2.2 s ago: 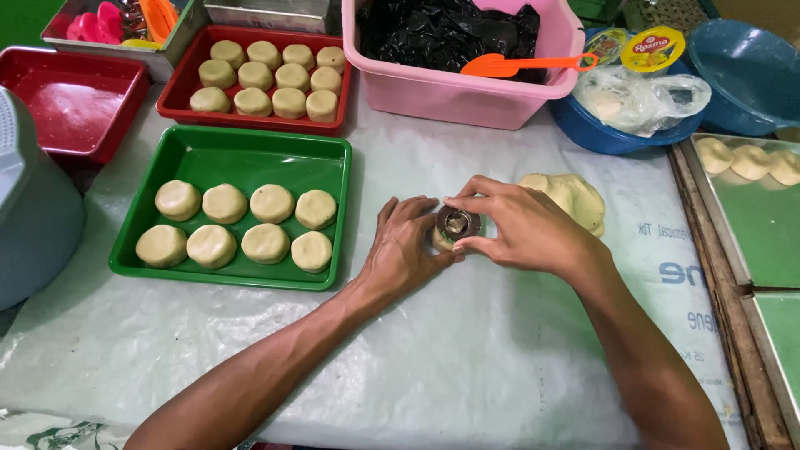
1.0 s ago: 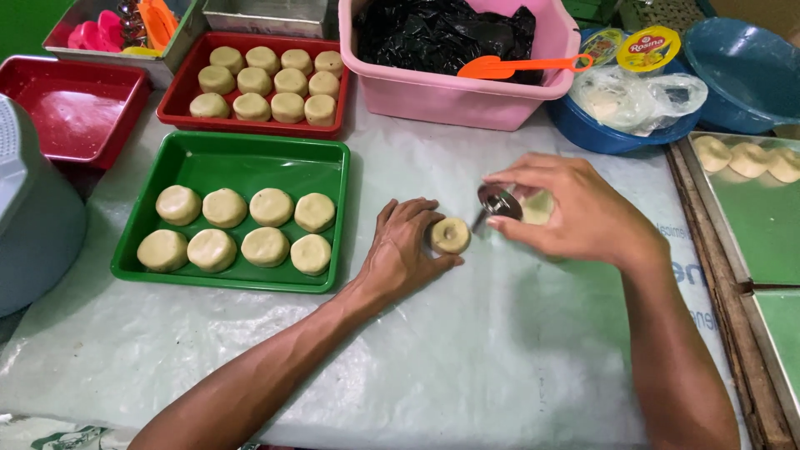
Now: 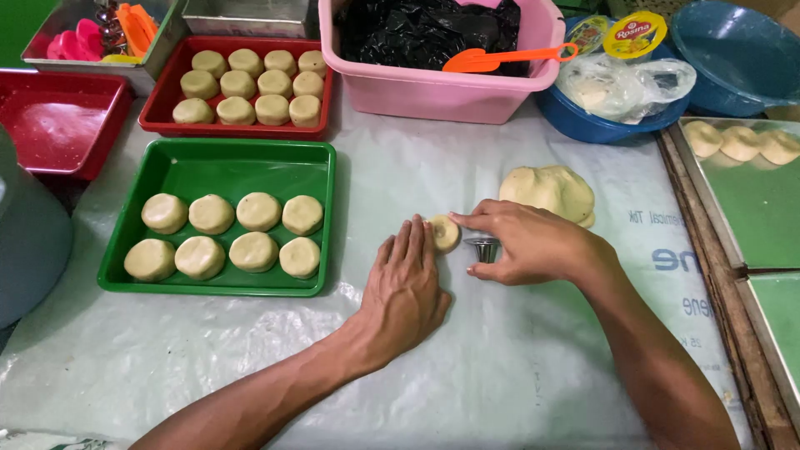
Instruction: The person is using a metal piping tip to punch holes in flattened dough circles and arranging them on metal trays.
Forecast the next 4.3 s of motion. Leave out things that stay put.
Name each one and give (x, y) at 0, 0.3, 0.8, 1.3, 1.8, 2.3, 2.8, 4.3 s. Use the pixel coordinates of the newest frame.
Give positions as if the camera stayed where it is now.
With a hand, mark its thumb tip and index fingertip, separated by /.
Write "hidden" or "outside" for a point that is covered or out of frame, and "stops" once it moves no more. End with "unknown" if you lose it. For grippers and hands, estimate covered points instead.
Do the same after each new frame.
metal piping tip: (484, 249) (494, 261) stops
round dough piece: (441, 233) (443, 234) (444, 237) (442, 252) (486, 182) (709, 195) outside outside
left hand: (437, 292)/(425, 225) (438, 295)/(424, 224) (455, 274)/(422, 224) (447, 262)/(425, 223) (475, 197)/(446, 158) (684, 200)/(649, 180) outside (787, 298)/(798, 263)
right hand: (473, 273)/(464, 226) (464, 279)/(455, 229) (454, 233)/(461, 235) (451, 261)/(448, 240) (495, 181)/(480, 155) (741, 193)/(717, 174) outside outside

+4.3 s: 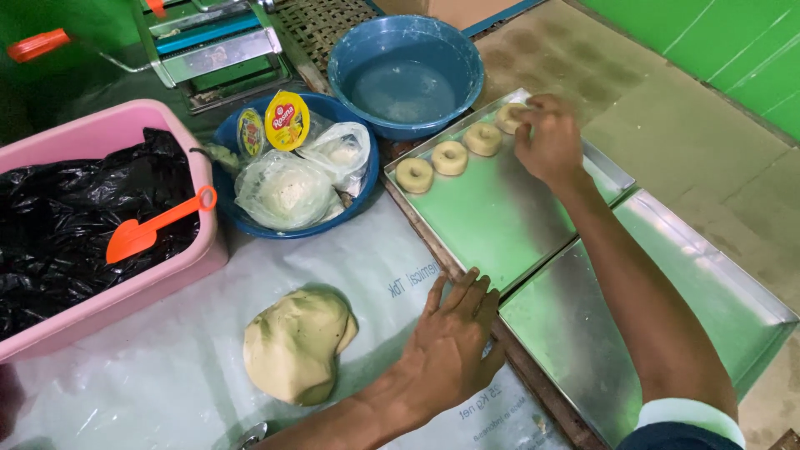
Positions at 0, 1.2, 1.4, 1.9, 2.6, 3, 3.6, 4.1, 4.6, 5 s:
left hand: (497, 342)/(494, 295) outside outside outside outside outside outside outside outside outside
right hand: (525, 127)/(513, 113) (407, 151)/(386, 137) (248, 315)/(213, 298) outside outside outside outside outside outside outside

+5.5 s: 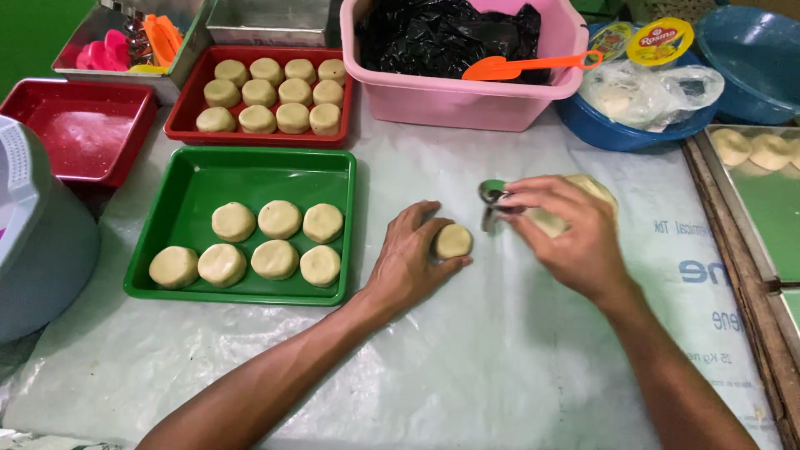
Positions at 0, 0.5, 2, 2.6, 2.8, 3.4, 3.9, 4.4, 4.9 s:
metal piping tip: (492, 201) (456, 217) (452, 225) (449, 232) (451, 223) (452, 227) (460, 231) (466, 231) (457, 240)
round dough piece: (452, 241) (450, 246) (445, 247) (445, 248) (446, 246) (436, 242) (440, 244) (450, 253) (442, 249)
left hand: (465, 264)/(450, 225) (472, 264)/(456, 226) (464, 265)/(451, 232) (465, 265)/(452, 231) (463, 265)/(448, 233) (458, 251)/(439, 197) (459, 254)/(447, 193) (450, 246)/(438, 193) (451, 273)/(435, 195)
right hand: (504, 214)/(503, 208) (465, 229)/(462, 226) (455, 232)/(445, 211) (465, 233)/(443, 227) (460, 229)/(452, 222) (467, 230)/(470, 228) (471, 221)/(483, 222) (469, 225)/(457, 220) (461, 229)/(455, 229)

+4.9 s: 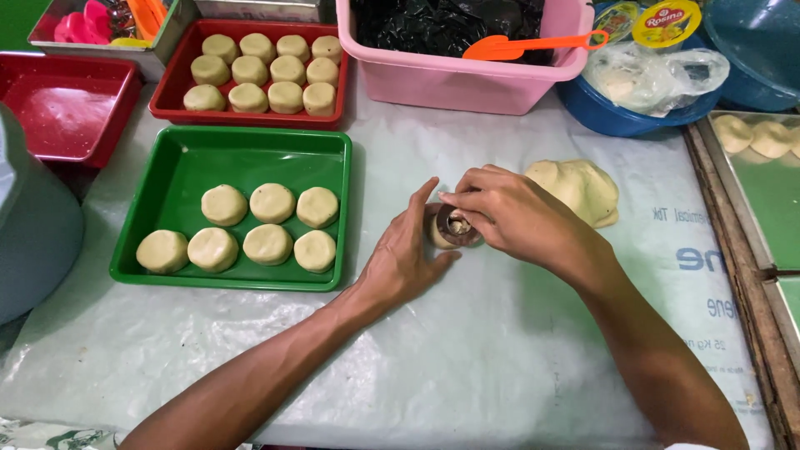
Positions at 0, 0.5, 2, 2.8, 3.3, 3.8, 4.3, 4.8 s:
metal piping tip: (456, 225) (453, 214) (460, 217) (460, 219) (458, 217) (451, 225) (453, 218) (499, 221)
left hand: (449, 259)/(435, 178) (458, 249)/(441, 177) (453, 254)/(441, 180) (456, 252)/(440, 181) (453, 253)/(438, 180) (447, 254)/(426, 184) (449, 256)/(426, 187) (455, 256)/(442, 200)
right hand: (461, 214)/(455, 214) (464, 206)/(489, 216) (440, 235)/(478, 204) (451, 246)/(459, 206) (456, 239)/(455, 195) (456, 257)/(450, 219) (440, 244)/(462, 208) (500, 238)/(495, 199)

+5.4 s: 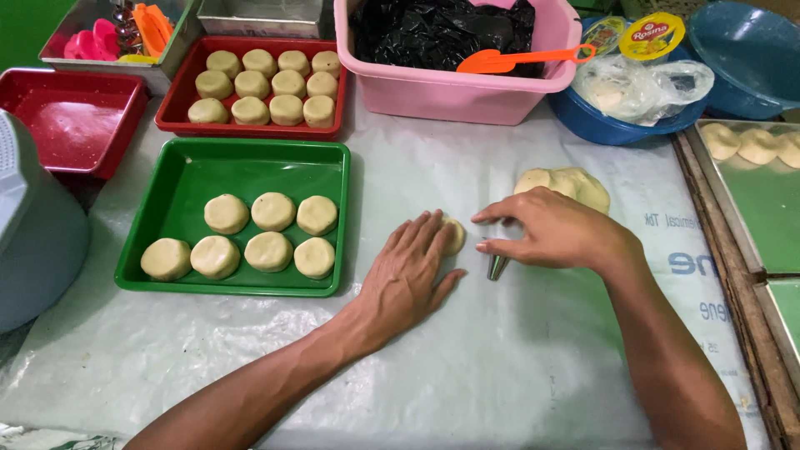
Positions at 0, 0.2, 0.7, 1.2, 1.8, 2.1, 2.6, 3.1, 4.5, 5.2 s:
round dough piece: (450, 235) (452, 237) (451, 233) (446, 236) (450, 202) (445, 200) (490, 187) (770, 153) (748, 181) (737, 186)
left hand: (462, 271)/(450, 228) (472, 291)/(455, 224) (481, 296)/(439, 216) (444, 259)/(424, 210) (439, 221)/(438, 206) (437, 218)/(437, 207) (483, 204)/(479, 199) (709, 257)/(699, 224) (729, 266)/(754, 219) (697, 310)/(717, 242)
right hand: (485, 243)/(483, 231) (482, 242)/(481, 236) (464, 237)/(466, 236) (449, 239)/(452, 223) (468, 196)/(453, 177) (472, 191)/(456, 176) (510, 182)/(499, 165) (795, 150)/(782, 136) (765, 179)/(761, 170) outside/(792, 143)

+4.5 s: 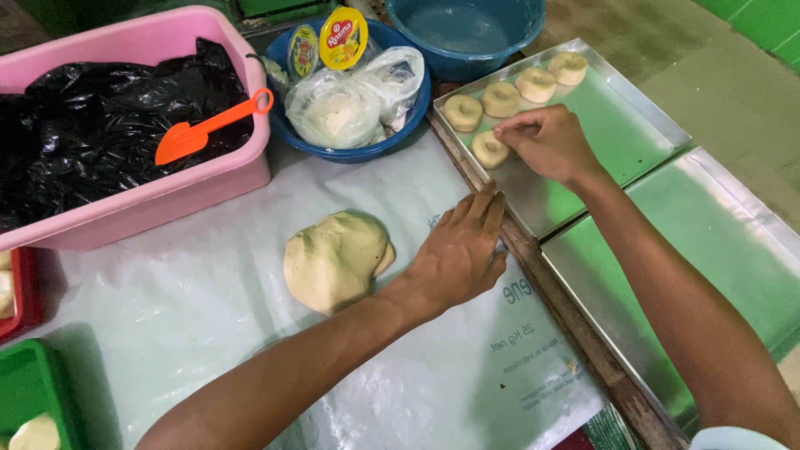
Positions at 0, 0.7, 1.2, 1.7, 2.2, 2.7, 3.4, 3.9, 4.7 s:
round dough piece: (0, 446) (0, 446) (0, 446) (0, 446) outside outside outside (220, 328) (226, 328)
left hand: (497, 254)/(499, 197) (453, 358)/(441, 279) outside outside outside outside outside outside/(116, 399) (149, 415)/(143, 379)
right hand: (503, 140)/(498, 131) (496, 140)/(475, 130) (166, 417)/(112, 428) outside outside outside outside (98, 443)/(84, 408) (195, 414)/(193, 386)

